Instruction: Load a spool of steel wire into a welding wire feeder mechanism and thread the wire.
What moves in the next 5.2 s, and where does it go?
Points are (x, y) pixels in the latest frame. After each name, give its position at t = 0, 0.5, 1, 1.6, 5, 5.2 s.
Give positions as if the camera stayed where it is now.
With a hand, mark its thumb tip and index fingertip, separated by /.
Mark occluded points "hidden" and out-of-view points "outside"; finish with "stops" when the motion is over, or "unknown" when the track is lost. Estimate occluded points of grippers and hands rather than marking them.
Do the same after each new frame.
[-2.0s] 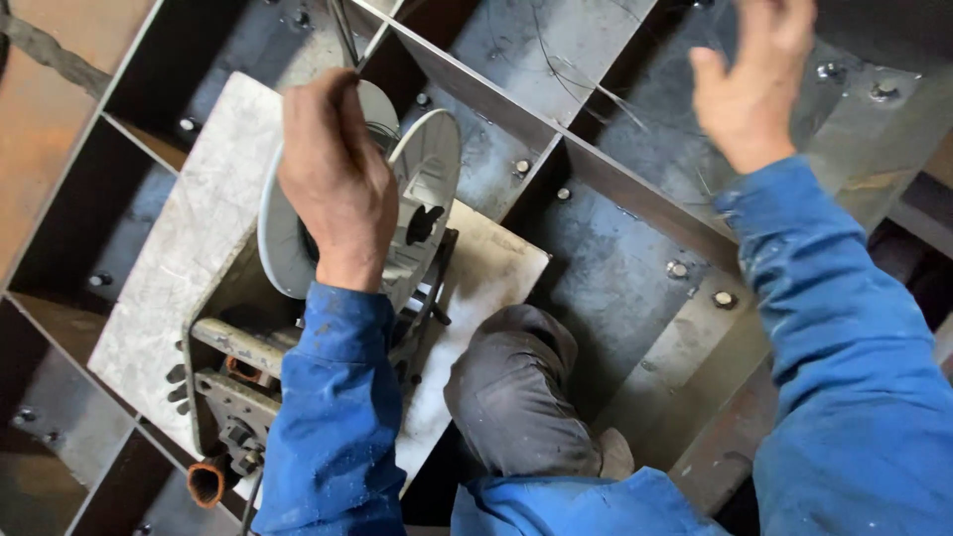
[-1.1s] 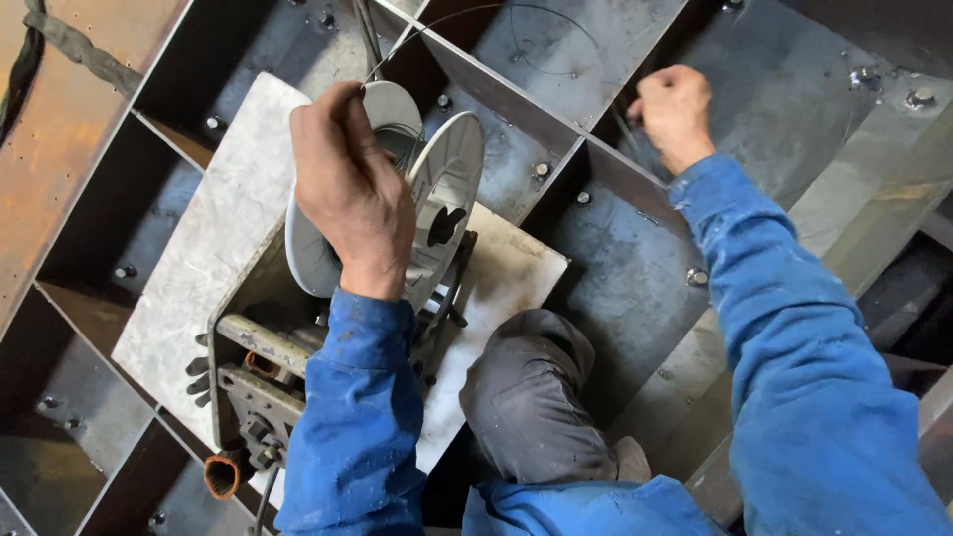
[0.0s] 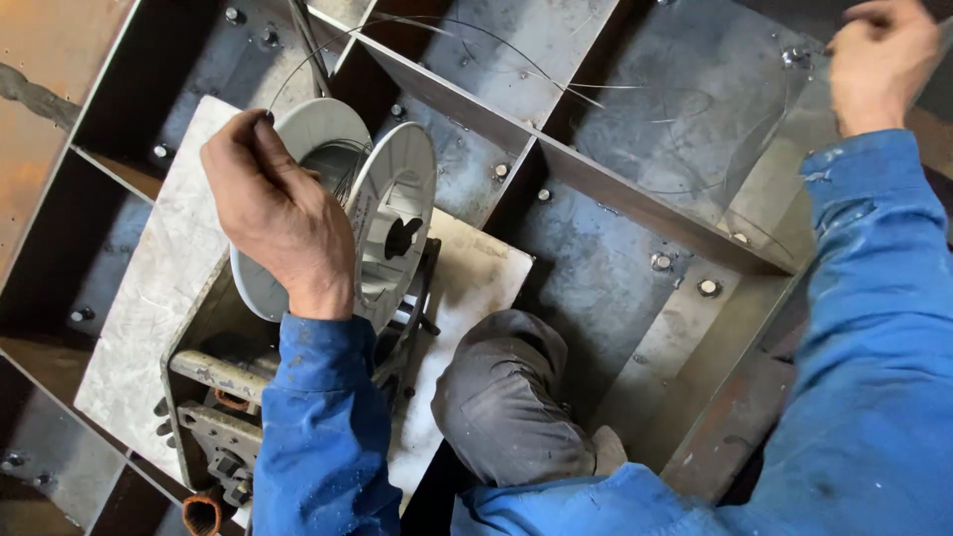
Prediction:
loose length of thin steel wire: (558, 82) (588, 92) (671, 41) (662, 73) (501, 11) (409, 28)
left hand: (263, 123)/(264, 122) (278, 121)/(279, 117) (283, 126)/(281, 124) (309, 136)/(297, 124) (337, 153)/(336, 150) (345, 150)/(339, 150)
right hand: (860, 43)/(846, 23) (609, 153)/(578, 145) (686, 75)/(678, 68) (738, 13)/outside unknown

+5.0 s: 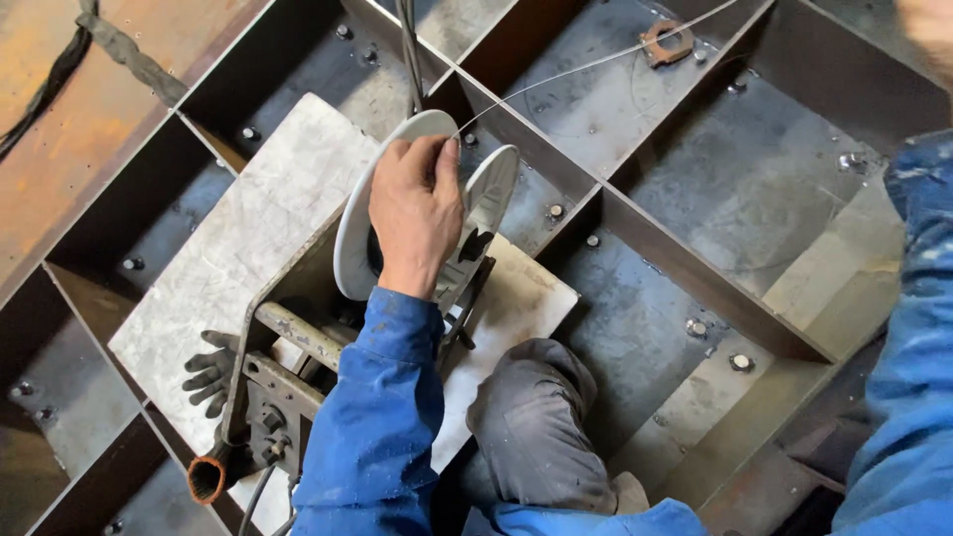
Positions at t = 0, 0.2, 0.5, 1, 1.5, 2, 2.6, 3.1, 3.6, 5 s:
grey plastic wire spool: (423, 211) (423, 211) (424, 221) (433, 214) (442, 209) (443, 213) (441, 211) (440, 210) (457, 202) (431, 215)
loose length of thin steel wire: (625, 52) (542, 53) (571, 53) (542, 104) (546, 123) (558, 107) (558, 94) (581, 77) (611, 88) (631, 81)
left hand: (452, 145)/(448, 143) (461, 144)/(451, 144) (498, 160)/(416, 94) (463, 260)/(320, 160) (496, 225)/(381, 129) (481, 236)/(375, 137) (492, 195)/(430, 104) (494, 209)/(415, 110) (509, 192)/(417, 92) (497, 134)/(492, 124)

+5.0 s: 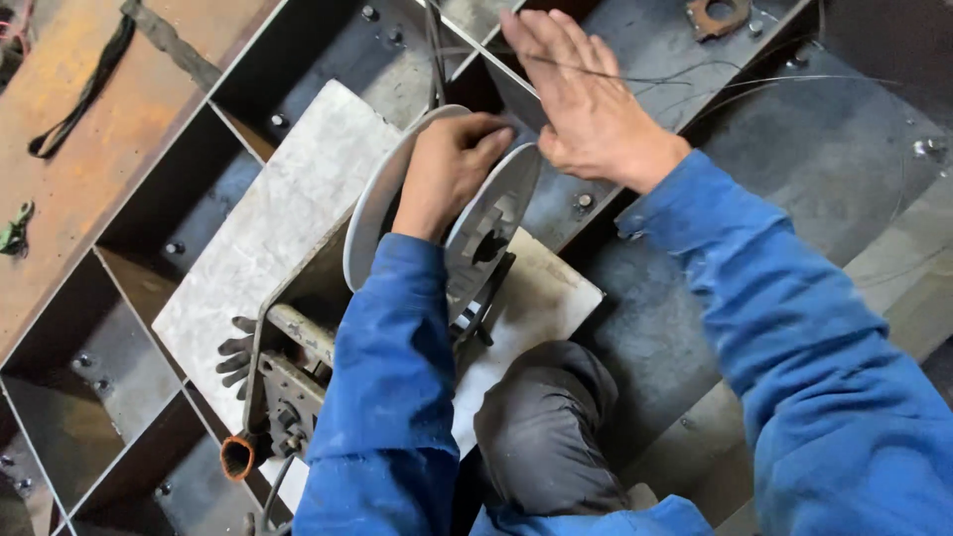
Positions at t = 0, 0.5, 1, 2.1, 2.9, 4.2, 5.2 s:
loose length of thin steel wire: (655, 80) (681, 69) (736, 83) (744, 176) (781, 76) (779, 111) (664, 156)
left hand: (510, 138)/(506, 127) (498, 138)/(497, 135) (501, 142)/(502, 142) (478, 126)/(494, 126) (500, 147)/(510, 149) (486, 156)/(494, 152) (503, 149)/(506, 146)
right hand: (548, 116)/(513, 23) (836, 88)/(868, 2) outside (828, 142)/(817, 170) outside outside (678, 167)/(667, 156)

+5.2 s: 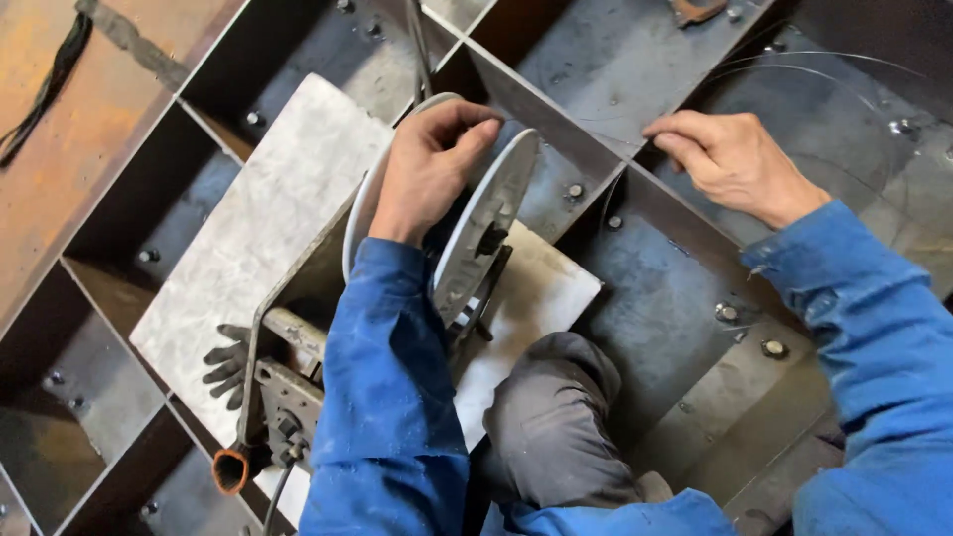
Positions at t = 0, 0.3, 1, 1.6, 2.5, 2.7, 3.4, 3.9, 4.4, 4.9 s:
grey plastic wire spool: (441, 205) (441, 205) (467, 190) (450, 196) (460, 191) (470, 200) (477, 191) (471, 194) (464, 207) (457, 208)
loose length of thin steel wire: (652, 131) (642, 119) (566, 113) (552, 106) (576, 61) (549, 64) (528, 49) (534, 77) (640, 21) (679, 64)
left hand: (493, 127)/(495, 125) (502, 120)/(477, 97) (519, 196)/(398, 77) (518, 173)/(429, 72) (467, 267)/(357, 170) (539, 143)/(468, 46) (499, 194)/(428, 96) (517, 161)/(451, 90) (527, 117)/(521, 107) (523, 112)/(524, 104)
right hand: (663, 142)/(651, 133) (645, 123)/(653, 125) (562, 112)/(583, 112) (554, 108)/(568, 110) (570, 41)/(594, 52) (547, 42)/(572, 63) (523, 23)/(550, 34) (521, 32)/(544, 45) (523, 53)/(553, 55) (775, 79)/(764, 43)

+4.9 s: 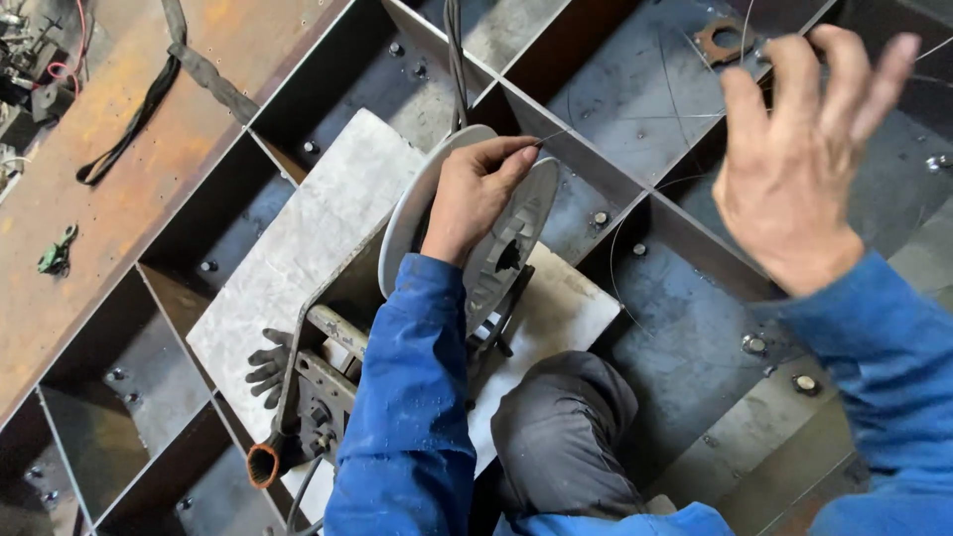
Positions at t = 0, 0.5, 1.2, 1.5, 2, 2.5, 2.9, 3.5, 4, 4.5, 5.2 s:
loose length of thin steel wire: (670, 112) (677, 69) (671, 55) (663, 81) (654, 38) (639, 21) (658, 0) (647, 30) (645, 68) (741, 44) (677, 74)
left hand: (530, 152)/(534, 145) (530, 166)/(540, 141) (519, 153)/(527, 119) (515, 152)/(523, 119) (523, 155)/(531, 127) (524, 150)/(534, 123) (526, 150)/(538, 120) (525, 148)/(537, 122) (598, 107)/outside (601, 111)/(615, 76) (655, 122)/(664, 71)
right hand: (761, 126)/(746, 95) (691, 91)/(702, 88) (679, 102)/(694, 69) (684, 102)/(680, 84) (667, 68)/(690, 68) (685, 31)/(671, 18) (713, 1)/outside (673, 29)/(679, 22) (652, 75)/(664, 76) (832, 38)/(823, 59) (678, 82)/(688, 76)

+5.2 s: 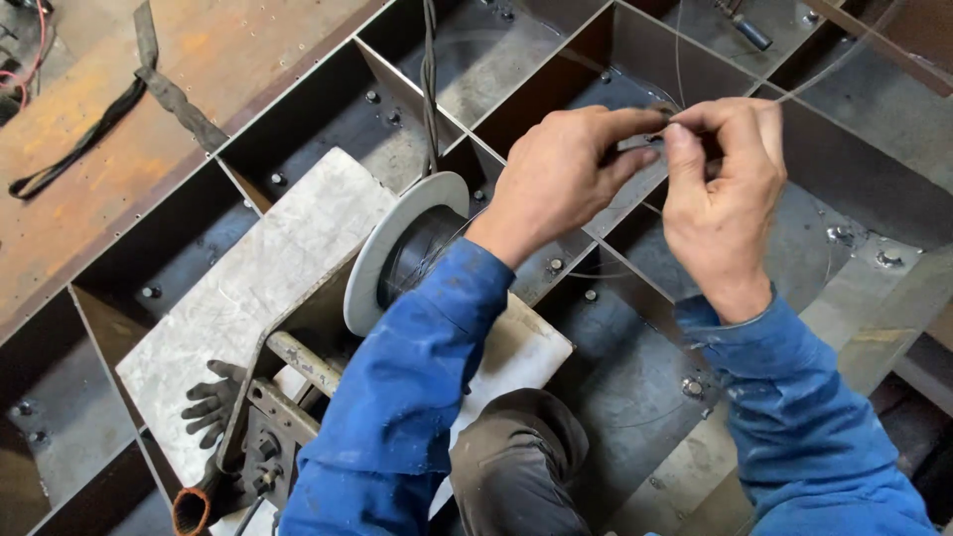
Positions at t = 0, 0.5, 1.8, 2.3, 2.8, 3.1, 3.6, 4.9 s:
grey plastic wire spool: (429, 265) (429, 265) (429, 265) (429, 265) (429, 265) (436, 233) (443, 236) (422, 223)
loose length of thin steel wire: (673, 119) (649, 78) (697, 90) (660, 195) (622, 160) (602, 122) (557, 156) (547, 119)
left hand: (654, 157)/(660, 117) (619, 98)/(618, 77) (572, 152)/(637, 77) (505, 131)/(520, 71) (518, 79)/(529, 48) (509, 202)/(435, 98) (432, 331)/(341, 233) (472, 234)/(392, 134)
right hand: (675, 124)/(684, 120) (681, 130)/(691, 119) (722, 86)/(729, 101) (839, 32)/(877, 29) (648, 67)/(647, 91) (617, 78)/(620, 90) (565, 155)/(558, 157) (564, 155)/(563, 155)

